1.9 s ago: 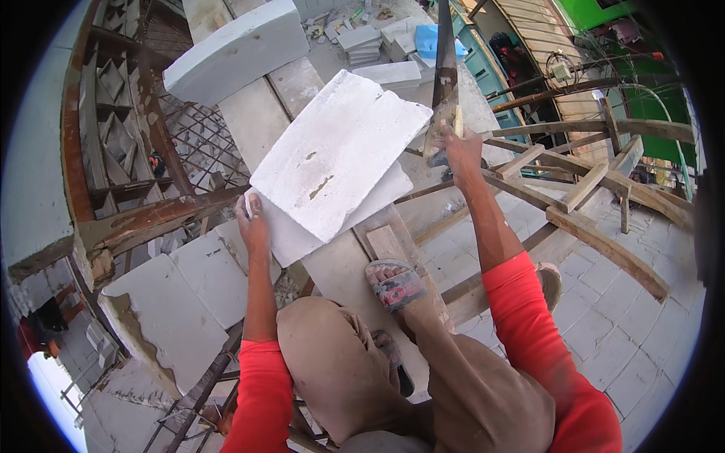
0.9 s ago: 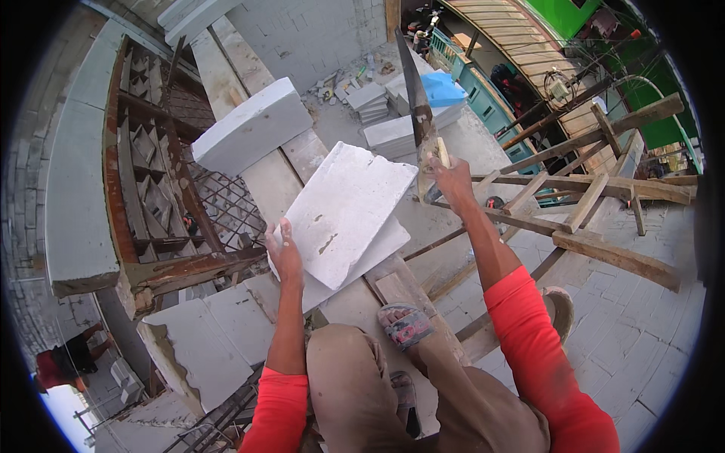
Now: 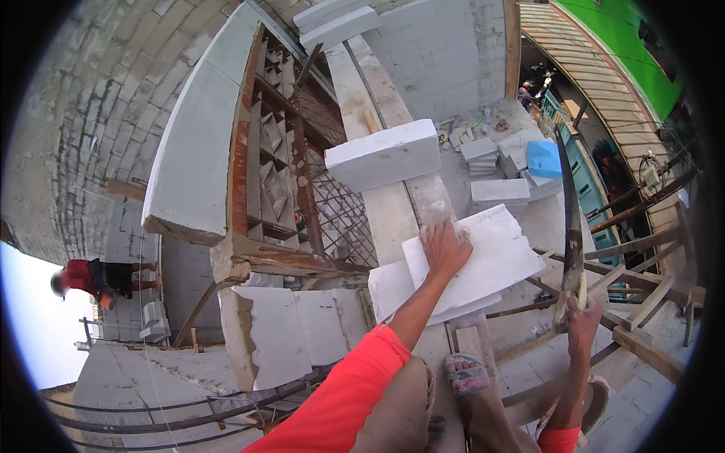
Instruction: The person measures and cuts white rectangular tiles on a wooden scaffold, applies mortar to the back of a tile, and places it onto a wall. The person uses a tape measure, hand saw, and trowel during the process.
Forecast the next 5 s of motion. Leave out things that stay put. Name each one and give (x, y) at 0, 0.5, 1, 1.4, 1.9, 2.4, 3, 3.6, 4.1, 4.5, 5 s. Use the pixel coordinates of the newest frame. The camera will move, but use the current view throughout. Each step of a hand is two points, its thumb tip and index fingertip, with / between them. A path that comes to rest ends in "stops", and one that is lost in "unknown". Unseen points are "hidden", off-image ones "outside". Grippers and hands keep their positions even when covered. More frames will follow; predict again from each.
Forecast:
white concrete block with mortar stains: (476, 257) (475, 257) (477, 258) (474, 258) (471, 262) (475, 261) (474, 269) (473, 280) (473, 276) (470, 270) (473, 259)
hand saw with pale handle: (573, 238) (549, 296) (525, 314) (528, 314) (528, 312) (518, 266) (516, 243) (515, 252) (565, 284) (552, 265) (557, 252)
left hand: (464, 231)/(449, 219) (478, 220)/(463, 216) (481, 218)/(464, 213) (482, 217)/(464, 211) (480, 220)/(461, 215) (481, 220)/(464, 216) (482, 240)/(461, 227) (483, 244)/(459, 232) (474, 243)/(448, 230) (449, 238)/(417, 235) (474, 226)/(453, 213)
right hand: (571, 295)/(570, 304) (550, 372)/(552, 369) (531, 384)/(535, 380) (534, 384)/(540, 376) (542, 372)/(550, 354) (536, 321)/(539, 310) (520, 302)/(528, 281) (522, 304)/(519, 300) (555, 337)/(548, 338) (548, 299)/(537, 308) (574, 330)/(561, 336)

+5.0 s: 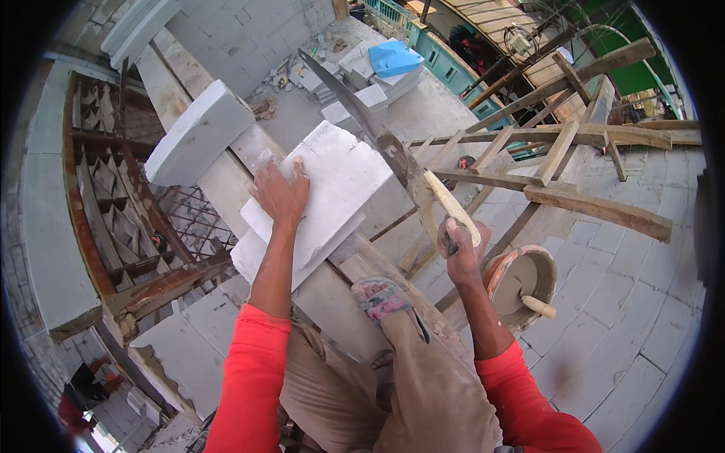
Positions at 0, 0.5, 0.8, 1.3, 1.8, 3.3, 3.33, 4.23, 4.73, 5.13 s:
hand saw with pale handle: (387, 147) (359, 191) (359, 189) (366, 198) (365, 198) (351, 179) (359, 192) (391, 233) (376, 216) (381, 222)
left hand: (296, 161)/(271, 159) (303, 152)/(282, 154) (305, 151)/(283, 154) (305, 150)/(282, 152) (307, 150)/(284, 154) (311, 153)/(292, 158) (308, 153)/(290, 158) (302, 155)/(283, 161) (306, 152)/(286, 157) (306, 151)/(287, 157)
right hand: (452, 222)/(441, 233) (409, 253)/(407, 248) (412, 249)/(408, 238) (414, 254)/(409, 239) (423, 259)/(418, 258) (410, 258)/(409, 246) (421, 272)/(419, 260) (437, 297)/(431, 277) (427, 282)/(421, 268) (424, 283)/(418, 274)

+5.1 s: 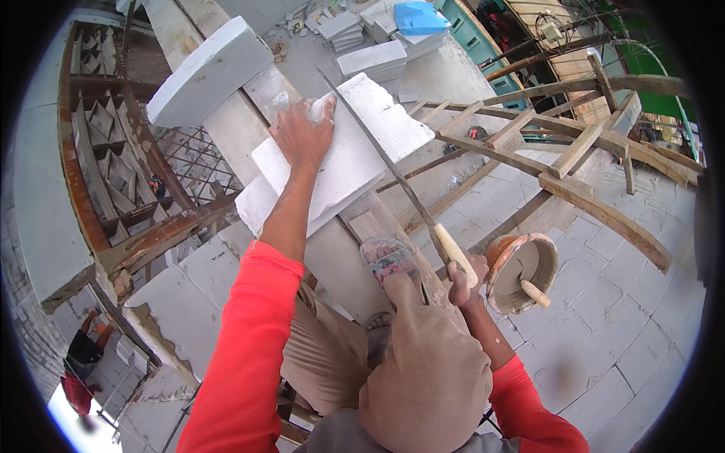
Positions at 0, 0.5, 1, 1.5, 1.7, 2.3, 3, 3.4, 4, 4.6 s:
hand saw with pale handle: (406, 185) (377, 130) (388, 149) (410, 204) (388, 158) (406, 210) (380, 151) (378, 137) (408, 192) (370, 107)
left hand: (334, 99)/(310, 102) (338, 101)/(317, 103) (338, 103)/(317, 106) (335, 101)/(313, 103) (339, 100)/(315, 102) (337, 104)/(314, 104) (339, 100)/(315, 102) (340, 99)/(318, 101) (333, 102)/(311, 106) (347, 99)/(327, 102)
right hand: (441, 254)/(435, 243) (429, 234)/(426, 225) (428, 239)/(425, 225) (441, 275)/(437, 254) (430, 249)/(427, 235) (434, 274)/(434, 251) (418, 240)/(420, 234) (418, 227)/(417, 227) (446, 259)/(443, 253) (401, 178)/(405, 184)

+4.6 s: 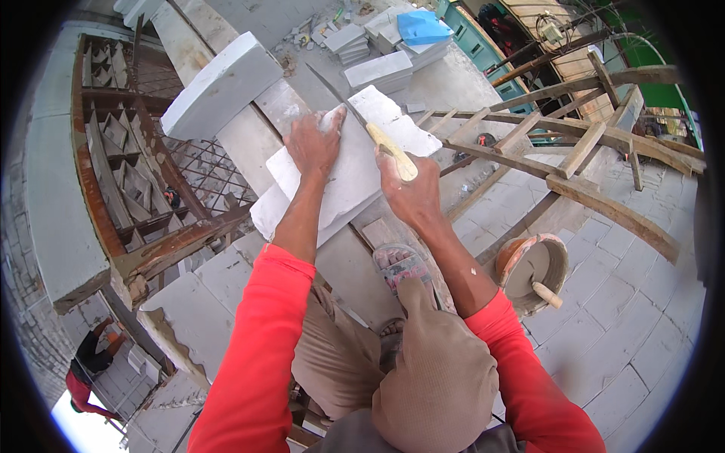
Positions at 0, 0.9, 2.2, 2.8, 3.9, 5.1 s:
white concrete block with mortar stains: (353, 157) (345, 156) (343, 159) (340, 157) (336, 162) (312, 175)
hand saw with pale handle: (360, 119) (378, 148) (392, 168) (423, 231) (395, 198) (475, 204)
left hand: (339, 114)/(321, 118) (325, 115)/(306, 120) (324, 110)/(301, 118) (320, 110)/(295, 117) (317, 115)/(294, 118) (316, 117)/(289, 123)
right hand: (395, 184)/(401, 190) (406, 219)/(401, 213) (420, 231)/(419, 223) (451, 279)/(450, 267) (411, 235)/(410, 227) (480, 260)/(480, 251)

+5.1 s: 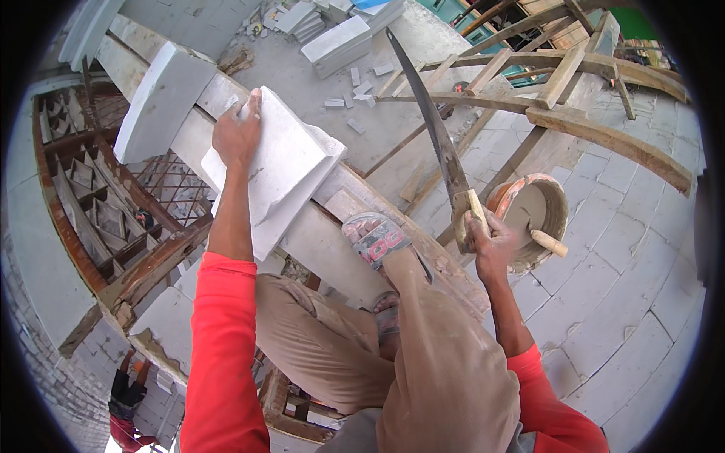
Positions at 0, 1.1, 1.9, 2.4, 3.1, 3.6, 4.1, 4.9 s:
white concrete block with mortar stains: (268, 155) (278, 172) (282, 176) (286, 176) (298, 234) (326, 290) (395, 275) (495, 272)
hand saw with pale handle: (444, 153) (261, 130) (214, 135) hidden hidden (221, 130) stops
trowel with wooden handle: (539, 237) (539, 237) (539, 237) (539, 237) (540, 235) (540, 234) (525, 229) (566, 287)
left hand: (258, 94)/(237, 108) (250, 151)/(239, 167) (251, 160)/(243, 172) (254, 161)/(243, 174) (277, 245)/(265, 236) (273, 308)/(298, 287) (333, 283)/(357, 268) (457, 257)/(463, 255)
right hand: (466, 217)/(467, 207) (343, 164)/(338, 142) (253, 105)/(256, 95) (324, 171)/(348, 168) (331, 179)/(355, 184) (553, 257)/(561, 240) (528, 243)/(533, 239) (571, 350)/(572, 345)

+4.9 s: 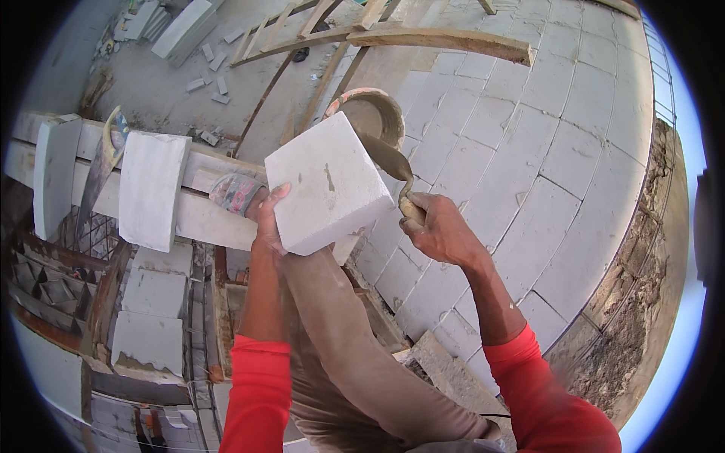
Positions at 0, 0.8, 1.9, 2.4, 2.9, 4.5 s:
white concrete block with mortar stains: (328, 183) (302, 189) (359, 162) (373, 155) (372, 156) (212, 308)
trowel with wooden handle: (397, 176) (377, 129) (425, 201) (419, 233) (441, 208) hidden
left hand: (285, 185)/(300, 180) (258, 194)/(275, 184) (326, 170)/(343, 168) (338, 164)/(354, 161) (336, 169)/(352, 166) (203, 365)/(221, 318)
right hand: (411, 226)/(414, 222) (376, 150)/(386, 152) (407, 236)/(401, 242) (400, 274)/(396, 279) (430, 250)/(419, 252) (379, 184)/(383, 177)

